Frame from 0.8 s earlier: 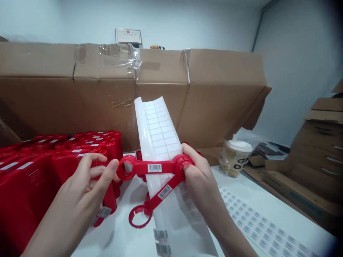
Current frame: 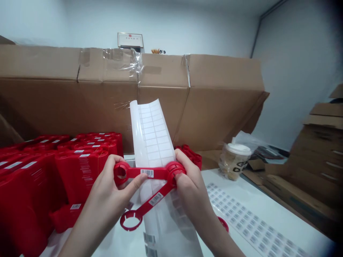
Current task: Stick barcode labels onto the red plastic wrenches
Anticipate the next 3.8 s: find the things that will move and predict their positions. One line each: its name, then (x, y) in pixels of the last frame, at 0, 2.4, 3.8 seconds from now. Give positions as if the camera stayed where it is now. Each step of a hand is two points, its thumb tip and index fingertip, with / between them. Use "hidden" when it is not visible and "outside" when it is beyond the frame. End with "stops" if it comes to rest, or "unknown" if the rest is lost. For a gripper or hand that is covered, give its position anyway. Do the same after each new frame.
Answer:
bunch of red plastic wrenches: (158, 186) (156, 194) (155, 196)
curled white label backing sheet: (162, 178) (155, 181) (155, 180)
barcode label: (147, 173) (144, 185) (144, 182)
barcode label: hidden (128, 231) (128, 220)
left hand: (146, 168)/(128, 170) (142, 176)/(120, 168) (141, 171)/(123, 168)
right hand: (170, 165)/(171, 171) (167, 173)/(171, 178) (166, 174)/(166, 178)

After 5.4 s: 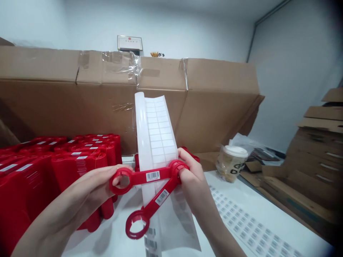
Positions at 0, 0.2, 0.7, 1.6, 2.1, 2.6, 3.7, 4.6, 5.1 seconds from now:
bunch of red plastic wrenches: (158, 187) (162, 189) (160, 191) (152, 205) (151, 206) (152, 206) (149, 202) (160, 193) (169, 194)
curled white label backing sheet: (163, 171) (165, 171) (161, 172) (151, 177) (150, 177) (150, 177) (151, 175) (163, 165) (165, 169)
barcode label: (153, 176) (157, 181) (162, 202) (149, 212) (147, 212) (147, 212) (147, 209) (161, 192) (173, 193)
barcode label: hidden hidden (129, 179) (138, 187) (139, 186) (140, 186) (140, 183) (155, 174) (161, 178)
right hand: (173, 165)/(174, 168) (175, 167)/(174, 165) (171, 165)/(168, 164) (163, 174)/(159, 176) (162, 176)/(161, 179) (162, 177)/(161, 179) (162, 176)/(162, 176) (173, 164)/(170, 161) (174, 162)/(166, 150)

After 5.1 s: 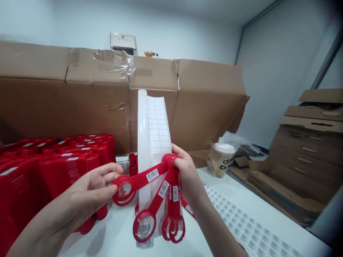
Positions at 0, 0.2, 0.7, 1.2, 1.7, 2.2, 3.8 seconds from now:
bunch of red plastic wrenches: (160, 190) (160, 190) (164, 192) (168, 173) (172, 172) (158, 190) (151, 195)
curled white label backing sheet: (156, 166) (155, 165) (157, 174) (169, 155) (170, 159) (154, 170) (147, 173)
barcode label: (164, 189) (165, 191) (169, 191) (174, 174) (178, 172) (161, 192) (155, 198)
barcode label: (152, 175) (155, 179) (163, 186) (170, 167) (174, 163) (151, 188) (145, 195)
barcode label: hidden hidden hidden hidden (155, 200) hidden (138, 174)
left hand: (122, 186)/(124, 173) (125, 192)/(124, 175) (124, 166)/(123, 158) (151, 194)/(149, 198) (152, 201)/(148, 208) unknown
right hand: (165, 160)/(158, 148) (165, 161)/(156, 148) (166, 161)/(166, 160) (180, 154)/(181, 154) (180, 153)/(180, 153) (166, 162)/(165, 164) (159, 165)/(157, 169)

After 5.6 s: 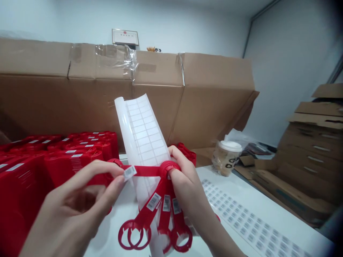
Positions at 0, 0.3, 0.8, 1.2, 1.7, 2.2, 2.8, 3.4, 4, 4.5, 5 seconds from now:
bunch of red plastic wrenches: (161, 200) (160, 207) (161, 209) (160, 209) (160, 209) (160, 210) (161, 210) (157, 211) (157, 194) (209, 204) outside
curled white label backing sheet: (150, 173) (148, 175) (148, 177) (147, 177) (147, 176) (148, 177) (148, 177) (144, 175) (152, 168) (136, 196) outside
barcode label: (167, 203) (165, 211) (165, 214) (166, 215) (166, 215) (165, 217) (165, 217) (161, 217) (164, 198) (219, 208) hidden
barcode label: (154, 202) (151, 211) (151, 214) (151, 215) (151, 216) (150, 217) (151, 217) (147, 218) (152, 196) (206, 202) hidden
barcode label: (130, 173) (138, 179) (137, 181) (136, 180) (137, 179) (137, 179) (137, 180) (135, 180) (144, 167) (194, 175) outside
left hand: (127, 183)/(115, 170) (142, 177)/(130, 174) (139, 175)/(131, 173) (136, 172)/(131, 173) (136, 172)/(131, 173) (138, 171)/(134, 171) (138, 172)/(134, 173) (141, 169)/(116, 155) (144, 171)/(121, 158) (131, 190)/(128, 178) outside/(137, 246)
right hand: (166, 166)/(162, 168) (162, 170)/(157, 172) (162, 172)/(160, 173) (161, 171)/(155, 172) (161, 172)/(158, 173) (161, 173)/(155, 173) (161, 172)/(154, 171) (159, 174)/(158, 175) (165, 162)/(160, 161) (219, 178)/(213, 177) outside

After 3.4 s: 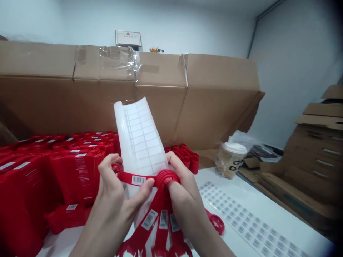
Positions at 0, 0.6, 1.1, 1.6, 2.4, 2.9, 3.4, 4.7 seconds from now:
bunch of red plastic wrenches: (160, 213) (160, 196) (213, 207) outside outside outside outside outside
curled white label backing sheet: (147, 176) (155, 169) (139, 197) outside outside stops
barcode label: (163, 219) (167, 200) (223, 212) hidden hidden hidden hidden hidden
barcode label: (150, 219) (155, 197) (210, 205) hidden hidden hidden hidden hidden
barcode label: (138, 181) (146, 168) (197, 177) outside hidden hidden hidden hidden
left hand: (144, 170)/(119, 156) (147, 172)/(124, 158) (134, 191)/(131, 179) outside/(139, 247) outside outside outside outside
right hand: (162, 176)/(161, 176) (168, 164)/(163, 162) (223, 181)/(217, 180) outside outside outside outside outside

